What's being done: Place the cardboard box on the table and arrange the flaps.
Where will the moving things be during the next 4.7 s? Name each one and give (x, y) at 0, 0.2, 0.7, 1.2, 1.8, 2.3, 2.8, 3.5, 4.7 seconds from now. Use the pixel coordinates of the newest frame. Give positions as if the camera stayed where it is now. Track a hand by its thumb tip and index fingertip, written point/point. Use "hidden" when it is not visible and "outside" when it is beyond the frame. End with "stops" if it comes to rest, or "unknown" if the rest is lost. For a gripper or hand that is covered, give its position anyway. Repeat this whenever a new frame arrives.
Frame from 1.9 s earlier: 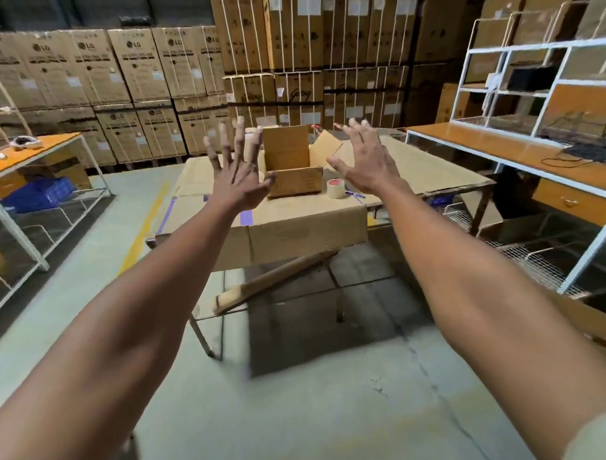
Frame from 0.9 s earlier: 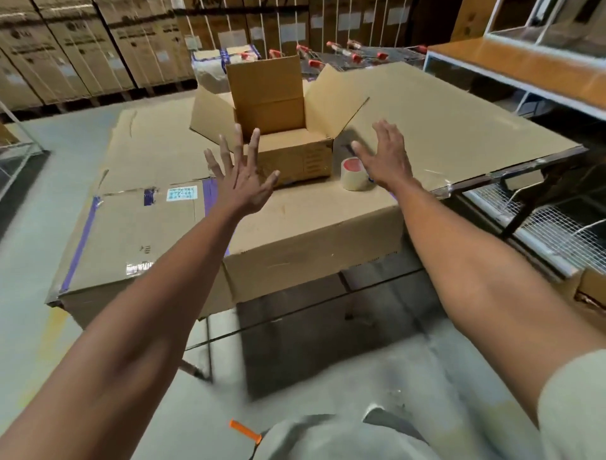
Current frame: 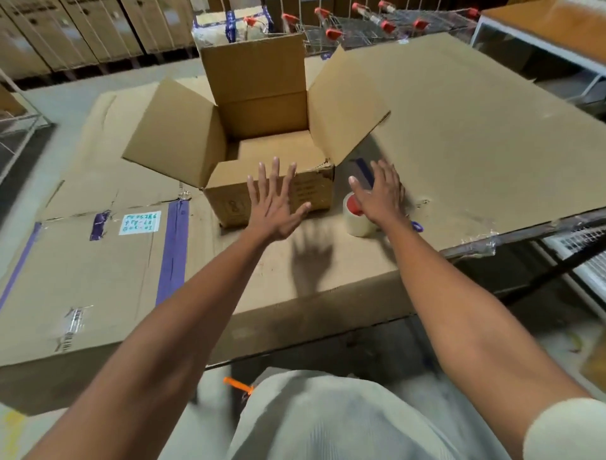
open brown cardboard box: (268, 147) (268, 147) (268, 147) (267, 145) (254, 130) (258, 138) (257, 132) (259, 132) (252, 125)
left hand: (310, 202)/(291, 164) (316, 209)/(299, 172) (317, 216)/(311, 181) (271, 153)/(258, 163) (228, 117)/(227, 116) (214, 155)/(175, 139) (252, 185)/(222, 155) (254, 188)/(225, 157) (250, 188)/(218, 156)
right hand: (353, 177)/(375, 162) (356, 176)/(377, 162) (344, 185)/(365, 177) (336, 198)/(358, 191) (337, 186)/(353, 182) (324, 152)/(333, 147) (314, 145)/(322, 152) (329, 164)/(327, 147) (332, 155)/(327, 131)

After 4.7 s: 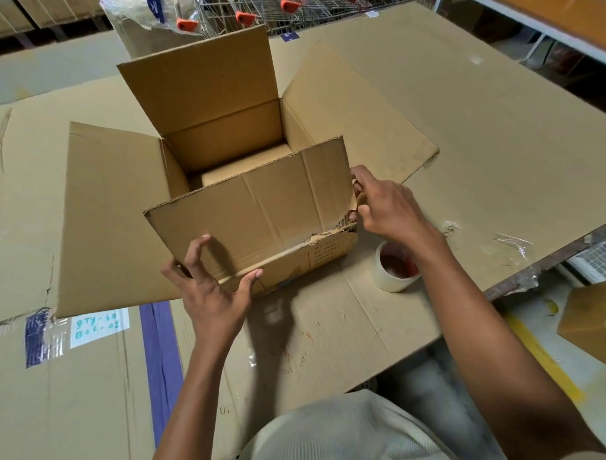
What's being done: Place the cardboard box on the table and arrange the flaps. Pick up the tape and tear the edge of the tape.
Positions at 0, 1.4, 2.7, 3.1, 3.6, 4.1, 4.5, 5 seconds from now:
open brown cardboard box: (251, 185) (230, 168) (236, 177) (237, 187) stops
roll of clear tape with red core: (397, 267) (397, 267) (397, 267) (397, 267) (383, 280) (387, 262) (385, 253) (369, 241)
left hand: (259, 270)/(209, 239) (214, 128)/(178, 96) (241, 189)/(224, 181) (351, 311)/(362, 304) (355, 240)/(359, 235) (371, 273)/(364, 236) (374, 238)/(376, 210) (371, 216)/(371, 209)
right hand: (362, 208)/(353, 178) (289, 222)/(288, 227) (289, 216)/(290, 218) (362, 271)/(397, 227) (375, 314)/(382, 247) (371, 295)/(380, 228) (362, 293)/(378, 208) (378, 258)/(384, 220)

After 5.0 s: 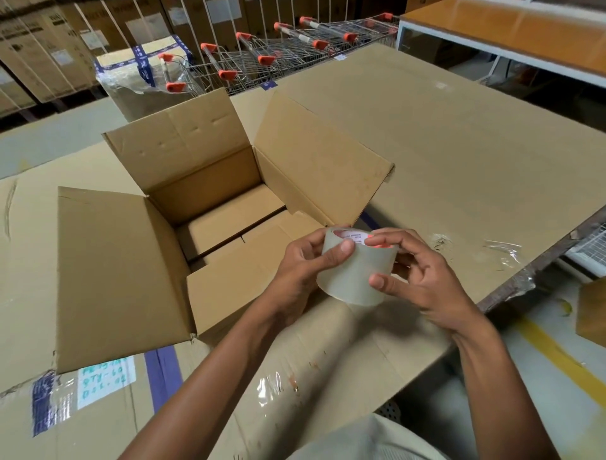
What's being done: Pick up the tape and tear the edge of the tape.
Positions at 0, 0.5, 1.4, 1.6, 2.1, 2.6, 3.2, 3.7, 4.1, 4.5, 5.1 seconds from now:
roll of clear tape with red core: (356, 266) (344, 264) (356, 248) (361, 241) (332, 155) (321, 106) (319, 134) (337, 139) (348, 129) (354, 133) (348, 137)
left hand: (352, 244)/(356, 235) (322, 232)/(379, 252) (327, 210)/(352, 232) (320, 204)/(337, 213) (308, 198)/(304, 164) (276, 136)/(277, 95) (245, 131)/(262, 79) (280, 161)/(288, 130) (317, 143)/(307, 97) (306, 139)/(304, 117) (279, 126)/(291, 119)
right hand: (366, 280)/(368, 244) (379, 268)/(369, 249) (370, 236)/(360, 230) (375, 221)/(366, 220) (336, 150)/(344, 118) (325, 102)/(341, 66) (316, 152)/(338, 89) (344, 148)/(370, 97) (346, 143)/(375, 94) (353, 147)/(386, 95) (313, 163)/(379, 89)

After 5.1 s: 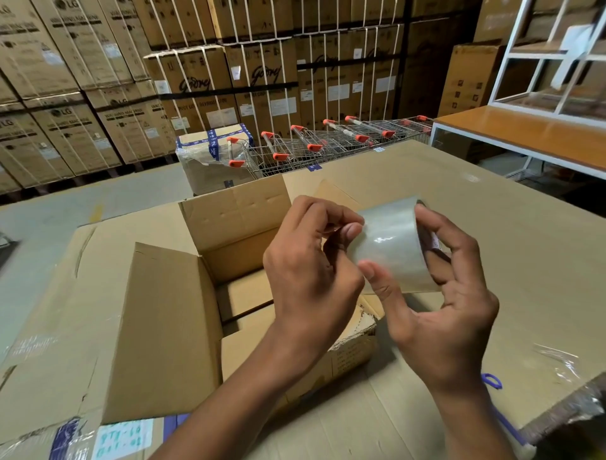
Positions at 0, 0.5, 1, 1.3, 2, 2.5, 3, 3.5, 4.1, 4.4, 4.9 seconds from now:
roll of clear tape with red core: (396, 247) (399, 249) (417, 247) (394, 259) (389, 268) (379, 271) (395, 289) (391, 312) (379, 316) (382, 329) (370, 326)
strip of clear tape: hidden hidden hidden hidden hidden hidden hidden (388, 247) (378, 266) (371, 263) (350, 255)
left hand: (338, 231)/(349, 226) (357, 231)/(347, 227) (387, 234)/(363, 172) (350, 231)/(362, 223) (351, 226)/(358, 226) (359, 238)/(357, 229) (354, 250)/(365, 247) (367, 233)/(359, 231) (347, 251)/(352, 244) (344, 234)/(348, 232) (328, 229)/(329, 225)
right hand: (365, 264)/(423, 214) (371, 271)/(438, 222) (388, 267)/(457, 225) (366, 274)/(424, 228) (375, 261)/(413, 219) (366, 279)/(417, 208) (403, 267)/(404, 221) (371, 331)/(386, 260) (356, 310)/(382, 265) (378, 339)/(371, 285) (365, 343)/(373, 277)

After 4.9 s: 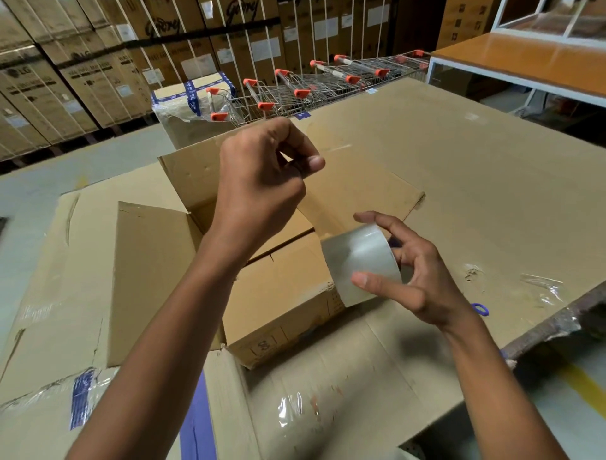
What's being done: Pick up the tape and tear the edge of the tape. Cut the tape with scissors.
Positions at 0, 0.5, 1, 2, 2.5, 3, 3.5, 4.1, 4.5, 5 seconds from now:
roll of clear tape with red core: (362, 264) (375, 288) (382, 355) (399, 352) (399, 350) (404, 346) (408, 351) stops
small blue-handled scissors: (476, 308) (476, 308) (476, 308) (476, 308) (476, 308) (476, 308) (445, 312) (453, 312) (461, 312) (461, 315)
strip of clear tape: (337, 190) (337, 236) (327, 325) (335, 325) (332, 366) (327, 377) (331, 384) stops
left hand: (312, 163)/(312, 157) (307, 220)/(306, 223) (287, 304)/(277, 299) (299, 315)/(299, 311) (281, 376)/(283, 369) (274, 386)/(275, 375) (276, 405)/(276, 389) stops
right hand: (355, 277)/(362, 213) (368, 307)/(373, 243) (371, 357)/(371, 324) (370, 343)/(406, 316) (375, 372)/(392, 311) (369, 364)/(399, 303) (430, 309)/(443, 299) (443, 315)/(468, 311) (448, 315)/(484, 324) (449, 325)/(480, 332)

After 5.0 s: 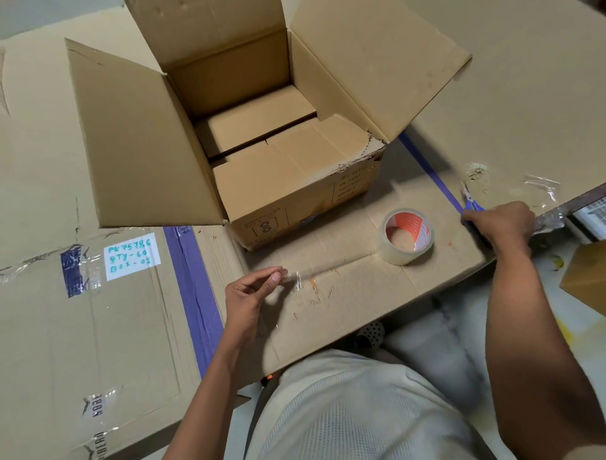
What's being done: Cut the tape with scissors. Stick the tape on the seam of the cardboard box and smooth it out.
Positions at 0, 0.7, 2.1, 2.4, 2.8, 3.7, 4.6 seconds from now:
small blue-handled scissors: (471, 204) (375, 244) (371, 257) (373, 258) (371, 249) (415, 203) hidden
strip of clear tape: (331, 266) (326, 269) (320, 270) (322, 271) (245, 298) (260, 309) (333, 199)
left hand: (278, 278)/(277, 268) (276, 282)/(276, 273) (272, 286)/(273, 276) (271, 290)/(272, 280) (224, 289)/(223, 284) (257, 305)/(242, 310) (279, 192)/(275, 192)
right hand: (451, 216)/(477, 225) (405, 245)/(389, 214) (375, 265)/(364, 232) (385, 248)/(367, 229) (387, 261)/(398, 243) (428, 190)/(423, 184) (390, 186)/(391, 167)

